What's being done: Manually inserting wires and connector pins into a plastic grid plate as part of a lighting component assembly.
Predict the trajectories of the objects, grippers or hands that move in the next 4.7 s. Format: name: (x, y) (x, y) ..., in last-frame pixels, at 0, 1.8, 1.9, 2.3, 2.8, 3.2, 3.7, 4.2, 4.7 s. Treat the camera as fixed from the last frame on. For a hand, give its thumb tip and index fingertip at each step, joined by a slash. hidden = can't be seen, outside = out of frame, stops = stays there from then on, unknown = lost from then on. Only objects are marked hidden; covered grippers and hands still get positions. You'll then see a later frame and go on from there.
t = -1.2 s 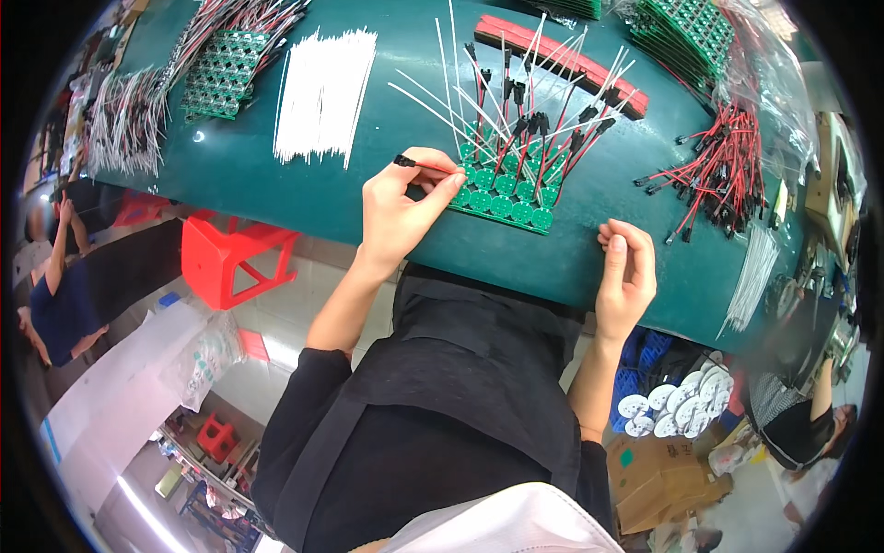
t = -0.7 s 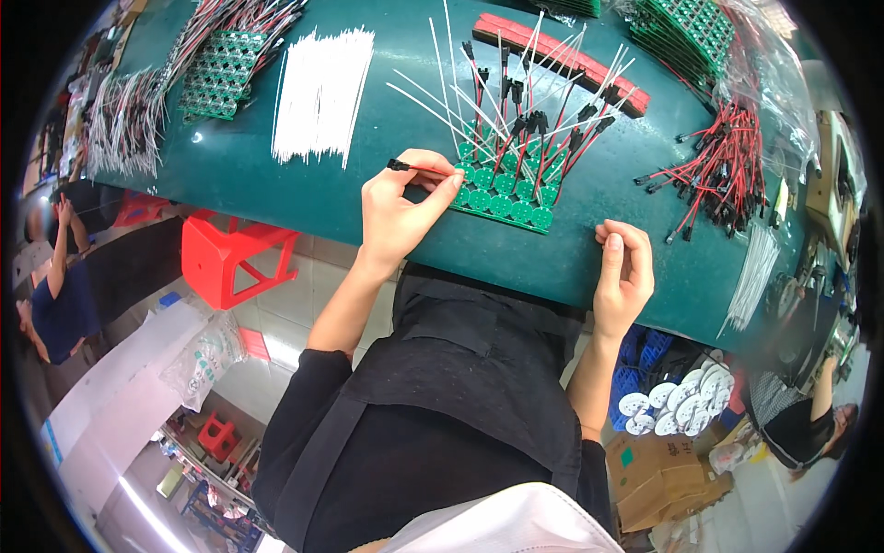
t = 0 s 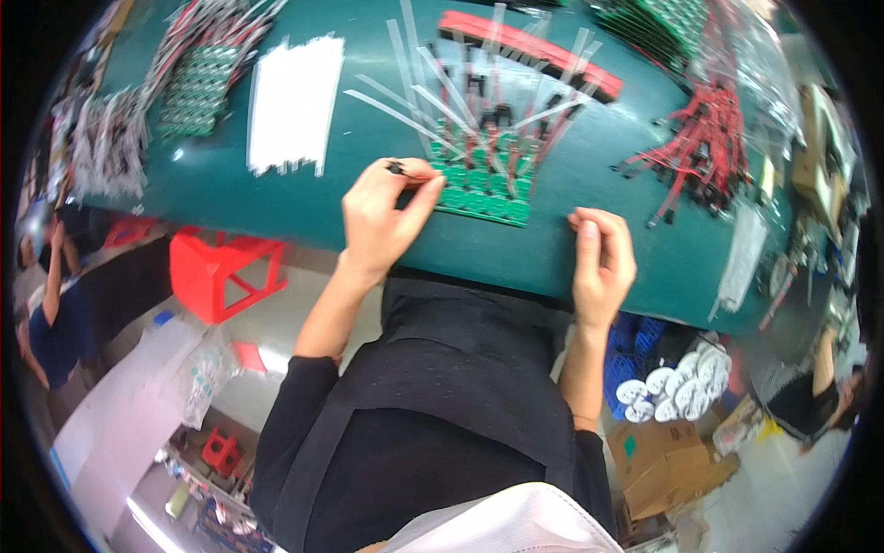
red and black connector wire: (412, 173) hidden hidden hidden (422, 123) stops
small bunch of white wires: hidden (298, 91) (289, 89) (288, 87) (377, 137) (375, 152) (380, 153) (418, 158) (409, 151)
small bunch of grey wires: hidden hidden hidden hidden (628, 256) (525, 196) (498, 174) (495, 179) (516, 180)
left hand: (433, 179)/(425, 174) (304, 109)/(300, 109) (297, 112)/(296, 114) (294, 102)/(297, 102) (384, 159)/(381, 146) (409, 177)/(406, 164) (414, 178)/(410, 165) (420, 182)/(417, 165) (427, 186)/(423, 171)
right hand: (583, 221)/(579, 213) (752, 259)/(757, 254) (753, 270)/(757, 266) (753, 278)/(751, 271) (596, 232)/(598, 224) (465, 194)/(470, 182) (448, 182)/(457, 175) (451, 184)/(458, 170) (470, 180)/(478, 172)

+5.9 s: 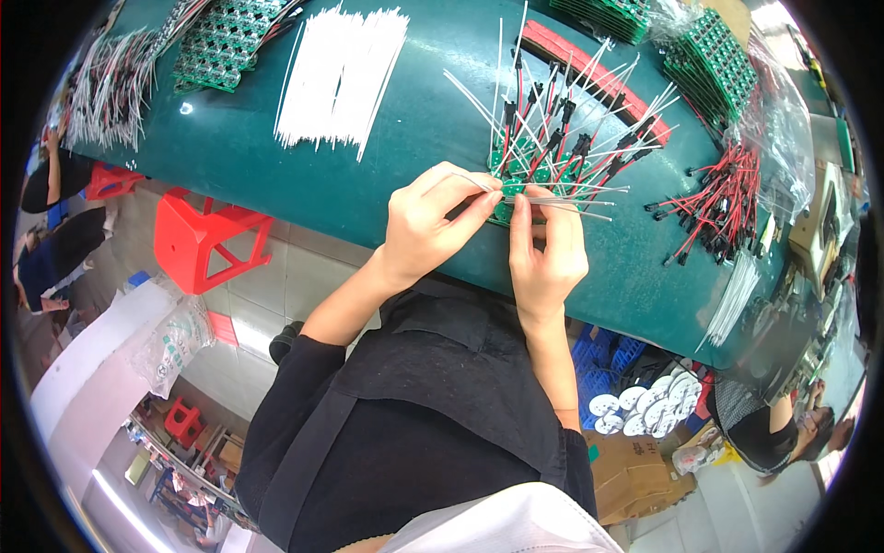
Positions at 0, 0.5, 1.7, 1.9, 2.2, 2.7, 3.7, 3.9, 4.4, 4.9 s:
small bunch of white wires: (475, 180) (478, 181) (482, 174) (482, 199) (481, 196) (504, 191) (501, 206) (501, 209) (522, 210) (525, 222)
small bunch of grey wires: (566, 203) (548, 202) (575, 202) (598, 215) (610, 224) (604, 222) (590, 216) (598, 219) (625, 228) (608, 236)
left hand: (489, 195)/(490, 182) (491, 195)/(492, 183) (506, 202)/(507, 186) (512, 204)/(512, 192) (509, 201)/(508, 191) (515, 203)/(516, 180) (530, 209)/(530, 199) (531, 209)/(532, 199) (545, 211)/(549, 181) (547, 233)/(543, 225)
right hand: (520, 198)/(531, 194) (515, 200)/(526, 190) (538, 204)/(556, 187) (549, 208)/(571, 191) (561, 214)/(578, 200) (562, 210)/(573, 205) (553, 209)/(568, 200) (558, 214)/(573, 202) (579, 223)/(596, 213) (568, 233)/(584, 224)

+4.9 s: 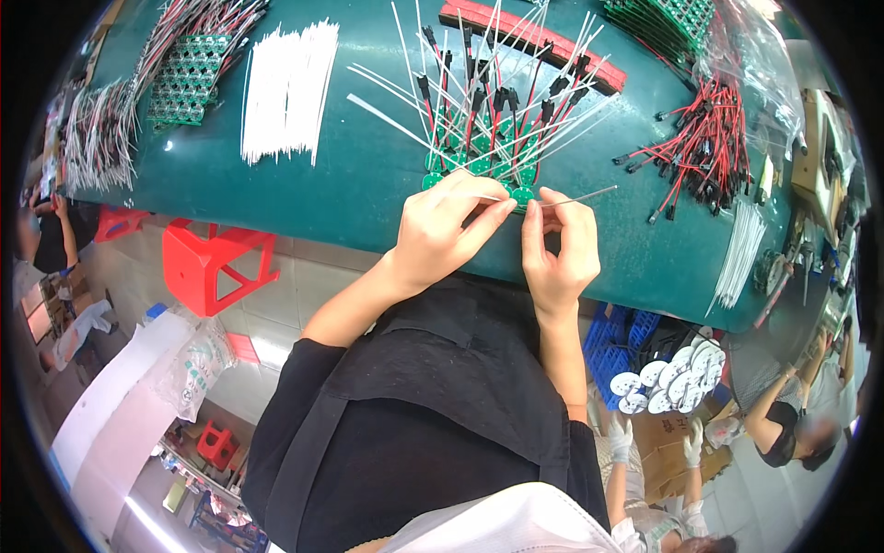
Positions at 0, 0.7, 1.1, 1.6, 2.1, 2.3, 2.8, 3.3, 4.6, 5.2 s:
red and black connector wire: (666, 198) (676, 195) (601, 238) (486, 223) (481, 227) (488, 226) (507, 224) (495, 216) hidden (542, 163)
red and black connector wire: hidden hidden (675, 194) (675, 194) (664, 192) (666, 192) (667, 194) (659, 191) (639, 194) (523, 272)
left hand: (507, 205)/(499, 196) (519, 199)/(504, 163) (505, 203)/(494, 189) (511, 227)/(515, 219) (505, 208)/(503, 201) (507, 208)/(505, 202) (503, 205)/(505, 204) (499, 199)/(499, 195) (504, 178)/(486, 158) (505, 240)/(524, 232)
right hand: (534, 201)/(546, 189) (654, 198)/(667, 213) (579, 260)/(586, 275) (639, 239)/(641, 242) (655, 206)/(665, 214) (656, 206)/(666, 215) (654, 211)/(664, 219) (648, 208)/(659, 217) (627, 215)/(633, 230) (583, 266)/(580, 277)

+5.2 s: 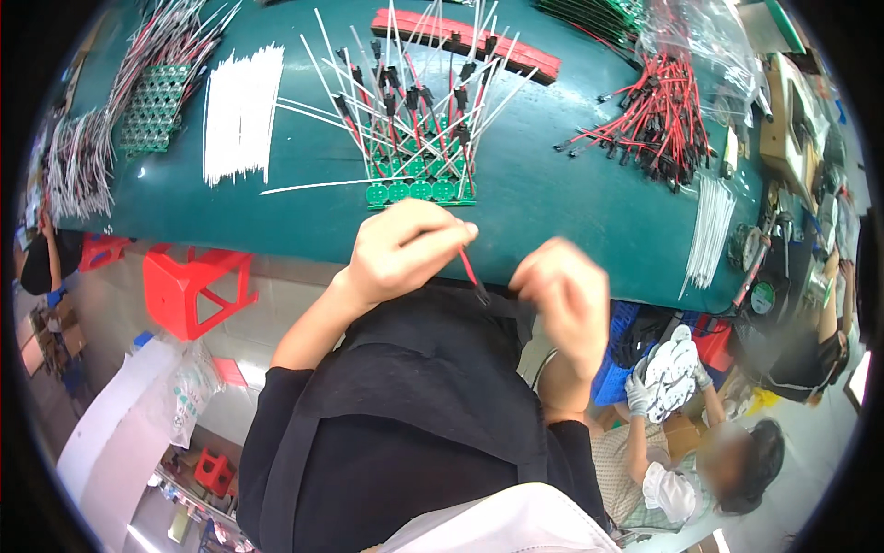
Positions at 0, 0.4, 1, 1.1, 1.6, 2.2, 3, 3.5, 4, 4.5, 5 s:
red and black connector wire: (468, 268) (384, 211) (405, 206) (409, 199) (415, 207) (440, 168) (437, 160) stops
red and black connector wire: hidden (579, 147) (604, 227) (595, 225) (621, 213) (606, 214) (380, 209) (387, 204) (385, 206) (386, 198) (405, 177)
red and black connector wire: hidden hidden hidden hidden hidden hidden hidden (595, 184) (623, 191) (610, 194) (551, 223)
left hand: (452, 239)/(467, 228) (433, 215)/(436, 203) (436, 201)/(440, 191) (439, 201)/(441, 190) (439, 199)/(442, 188) (452, 195)/(443, 180) (428, 211)/(423, 197) (422, 202)/(417, 190) (422, 199)/(415, 189) (423, 198)/(419, 186) (428, 195)/(416, 180)
right hand: (532, 257)/(531, 269) (601, 170)/(601, 149) (608, 228)/(625, 220) (593, 224)/(607, 215) (592, 210)/(592, 204) (569, 234)/(562, 224) (529, 209)/(532, 184) (598, 197)/(606, 186) (613, 198)/(620, 193) (601, 201)/(610, 196) (538, 239)/(547, 247)

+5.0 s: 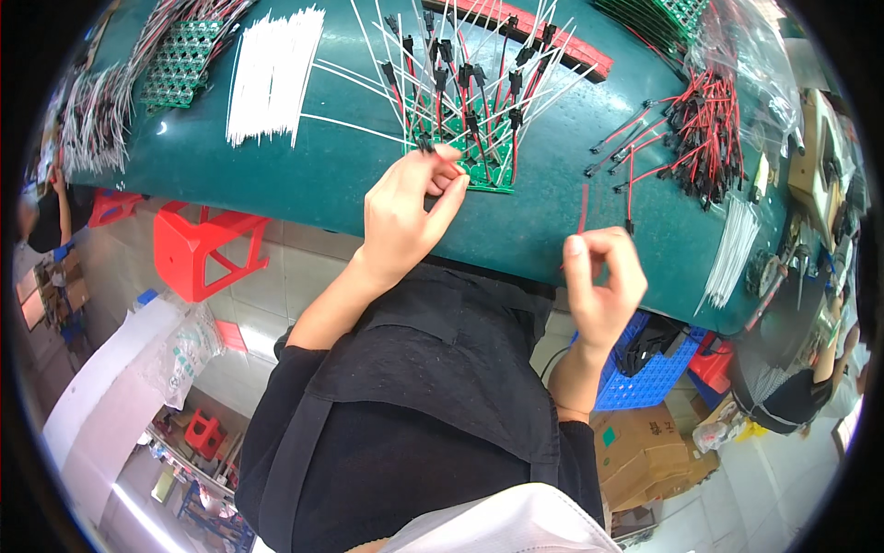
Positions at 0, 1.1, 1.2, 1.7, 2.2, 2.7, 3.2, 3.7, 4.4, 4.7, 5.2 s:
red and black connector wire: (441, 156) (462, 154) (462, 154) (462, 154) (462, 154) hidden hidden hidden hidden hidden hidden
red and black connector wire: (583, 221) (390, 194) (393, 192) (398, 190) (419, 194) hidden hidden hidden hidden hidden hidden
red and black connector wire: (630, 191) (629, 201) (630, 202) (630, 195) (632, 195) (636, 199) (582, 225) (508, 260) (386, 200) (370, 183) (385, 183)
left hand: (460, 177)/(451, 160) (425, 186)/(428, 174) (429, 186)/(429, 175) (431, 183)/(426, 175) (435, 182)/(432, 179) (460, 173)/(448, 162) (468, 161)/(453, 143) (494, 243)/(503, 235) (434, 215)/(435, 202) (417, 183)/(415, 173) (414, 174)/(411, 166)
right hand: (568, 236)/(576, 245) (629, 219)/(617, 229) (635, 219)/(623, 227) (634, 213)/(623, 223) (633, 213)/(622, 221) (660, 213)/(663, 213) (624, 201)/(625, 207) (543, 247)/(534, 246) (451, 219)/(456, 214) (484, 204)/(486, 201) (515, 196)/(517, 191)

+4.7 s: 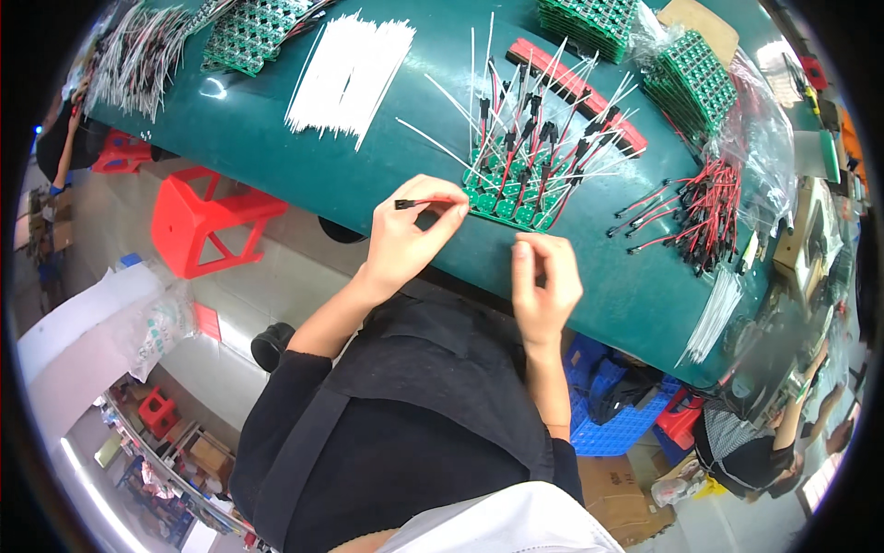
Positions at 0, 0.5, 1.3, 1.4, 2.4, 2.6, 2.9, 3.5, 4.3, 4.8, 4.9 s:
small bunch of white wires: hidden hidden hidden hidden (344, 82) (341, 70) (342, 104) (406, 188) (428, 177) (450, 183) (473, 177)
small bunch of grey wires: hidden hidden (710, 310) (710, 312) (740, 329) (737, 345) (655, 321) (613, 291) (518, 217) (545, 229) (547, 229)
left hand: (463, 212)/(464, 202) (461, 203)/(462, 195) (458, 193)/(441, 181) (464, 197)/(448, 184) (352, 80)/(345, 86) (342, 70)/(341, 75) (346, 110)/(349, 99) (420, 185)/(428, 168) (448, 200)/(451, 182) (452, 205)/(456, 185) (453, 206)/(459, 183)
right hand: (519, 243)/(522, 240) (544, 241)/(547, 236) (699, 311)/(704, 312) (702, 315)/(709, 319) (728, 336)/(732, 332) (734, 348)/(733, 338) (653, 315)/(655, 306) (572, 267)/(579, 257) (477, 209)/(486, 200) (497, 216)/(508, 207) (501, 216)/(512, 210)

